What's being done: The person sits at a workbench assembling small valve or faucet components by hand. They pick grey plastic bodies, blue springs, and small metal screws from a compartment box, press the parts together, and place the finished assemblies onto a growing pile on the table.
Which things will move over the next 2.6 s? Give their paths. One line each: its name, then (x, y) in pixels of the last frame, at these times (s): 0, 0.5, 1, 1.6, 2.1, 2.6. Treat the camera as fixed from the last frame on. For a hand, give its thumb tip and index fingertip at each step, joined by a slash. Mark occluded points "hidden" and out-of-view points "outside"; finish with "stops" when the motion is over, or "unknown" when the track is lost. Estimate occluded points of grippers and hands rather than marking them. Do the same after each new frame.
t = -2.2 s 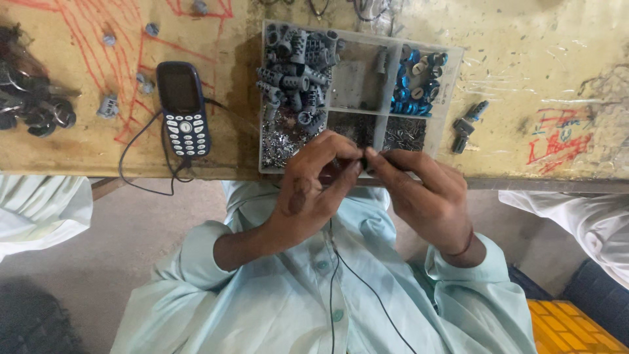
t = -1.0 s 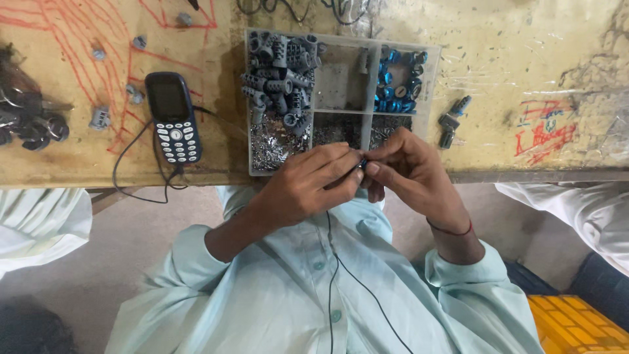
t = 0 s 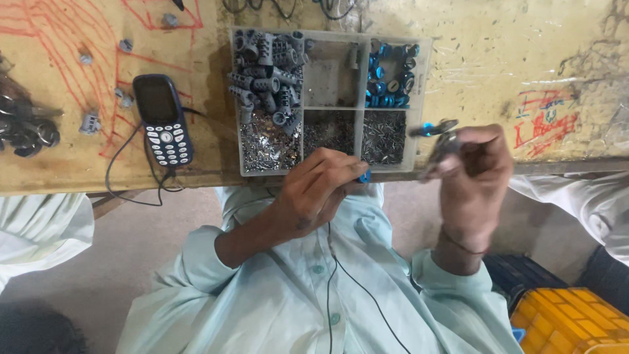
grey lock cylinder with blue cap: (361, 177) (357, 179) (349, 181) (342, 187) (347, 192) (347, 171)
black keys with attached lock cylinder: (441, 138) (382, 150) (358, 164) (369, 194) (367, 204) (365, 175)
left hand: (357, 182)/(361, 165) (345, 180)/(351, 169) (350, 191)/(347, 168) (332, 183)/(350, 156) (341, 192)/(362, 175) (343, 185)/(352, 145)
right hand: (438, 152)/(455, 139) (387, 175)/(419, 169) (361, 190)/(378, 165) (377, 241)/(377, 156) (383, 242)/(384, 168) (344, 198)/(363, 142)

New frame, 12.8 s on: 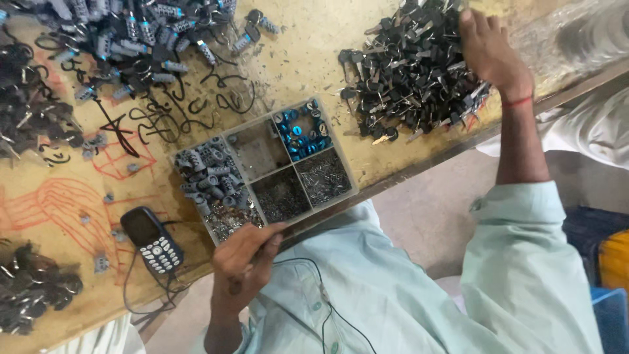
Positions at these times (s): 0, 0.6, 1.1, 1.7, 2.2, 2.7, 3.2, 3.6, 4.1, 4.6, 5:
left hand: (276, 233)/(278, 223) (255, 226)/(246, 223) (255, 224)/(248, 221) (276, 219)/(273, 209) (292, 218)/(290, 206) (301, 239)/(300, 228) (298, 242)/(297, 229) (300, 228)/(301, 222) (299, 224)/(296, 218) (299, 221)/(299, 215) (310, 222)/(315, 214)

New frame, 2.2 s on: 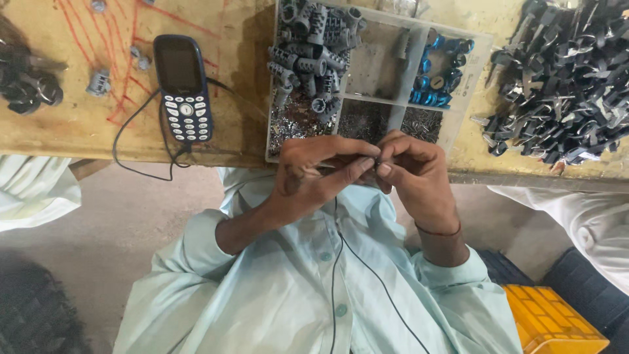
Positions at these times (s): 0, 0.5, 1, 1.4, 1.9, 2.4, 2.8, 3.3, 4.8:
left hand: (364, 164)/(370, 152) (366, 194)/(375, 184) (360, 195)/(372, 184) (357, 177)/(358, 170) (359, 172)/(359, 164) (367, 171)/(367, 164) (378, 180)/(382, 172) (422, 168)/(427, 163) (372, 162)/(376, 162)
right hand: (381, 165)/(383, 162) (382, 198)/(382, 190) (376, 198)/(380, 184) (394, 161)/(398, 150) (418, 144)/(416, 135) (414, 155)/(418, 149) (388, 188)/(392, 181) (428, 174)/(441, 165) (399, 157)/(394, 134)

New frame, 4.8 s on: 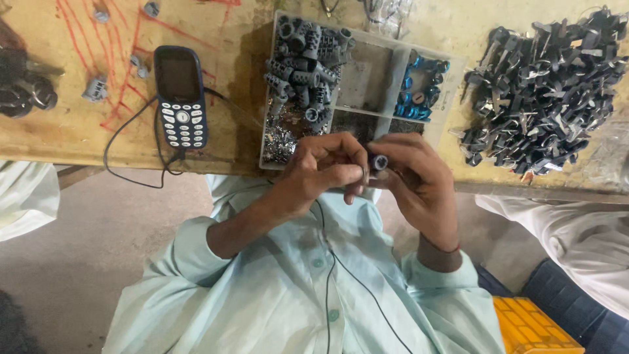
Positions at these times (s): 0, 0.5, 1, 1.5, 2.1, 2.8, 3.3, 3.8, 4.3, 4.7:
grey lock cylinder body: (379, 162) (372, 170) (372, 170) (365, 171) (365, 172) (360, 166) (356, 161) (371, 181) (369, 201) (358, 185)
blue metal cap: hidden hidden hidden hidden hidden hidden (365, 162) (380, 181) (376, 202) (367, 185)
black-headed key set: hidden hidden hidden hidden hidden hidden (478, 104) (431, 182) (462, 206) (492, 229)
left hand: (359, 170)/(363, 170) (362, 175)/(358, 173) (363, 172)/(357, 173) (360, 175)/(354, 169) (361, 178)/(368, 171) (356, 186)/(360, 172) (357, 164)/(368, 148) (364, 183)/(383, 164) (369, 212)/(376, 193) (364, 195)/(375, 178)
right hand: (383, 167)/(378, 145) (373, 172)/(380, 151) (381, 168)/(377, 156) (376, 177)/(374, 163) (425, 94)/(431, 83) (364, 178)/(368, 168) (473, 104)/(478, 88) (452, 162)/(460, 157) (387, 214)/(385, 164) (429, 216)/(425, 196)

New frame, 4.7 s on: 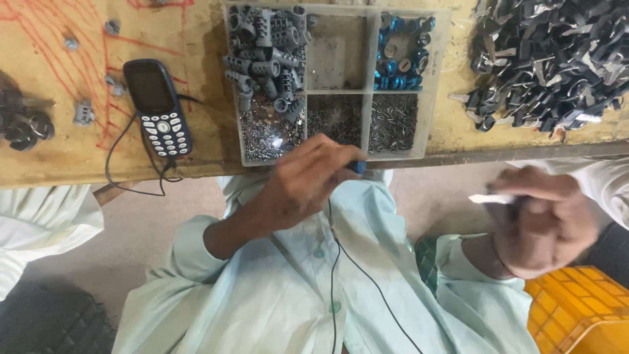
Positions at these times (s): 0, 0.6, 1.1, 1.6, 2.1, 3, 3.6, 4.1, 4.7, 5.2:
grey lock cylinder body: (349, 168) (359, 205) (360, 198) (360, 192) (361, 185) (471, 145) (547, 119) (447, 86) stops
blue metal cap: (359, 167) (370, 209) (370, 201) (370, 193) (371, 184) (369, 182) (549, 132) (446, 98) stops
black-headed key set: (506, 200) (439, 193) (389, 188) (397, 186) (405, 184) (382, 181) (548, 148) (443, 111) stops
left hand: (359, 178)/(365, 159) (362, 214)/(361, 178) (344, 210)/(373, 151) (371, 184)/(401, 170) (366, 189)/(375, 167) (342, 192)/(364, 166) (345, 177)/(330, 124) (281, 144)/(275, 142) (285, 142)/(286, 134) (276, 145)/(289, 124)
right hand: (435, 192)/(425, 171) (382, 215)/(375, 198) (382, 185)/(373, 179) (392, 183)/(385, 178) (415, 178)/(414, 146) (381, 188)/(390, 141) (479, 139)/(513, 99) (342, 133)/(348, 125) (352, 126)/(352, 113) (354, 126)/(348, 116)

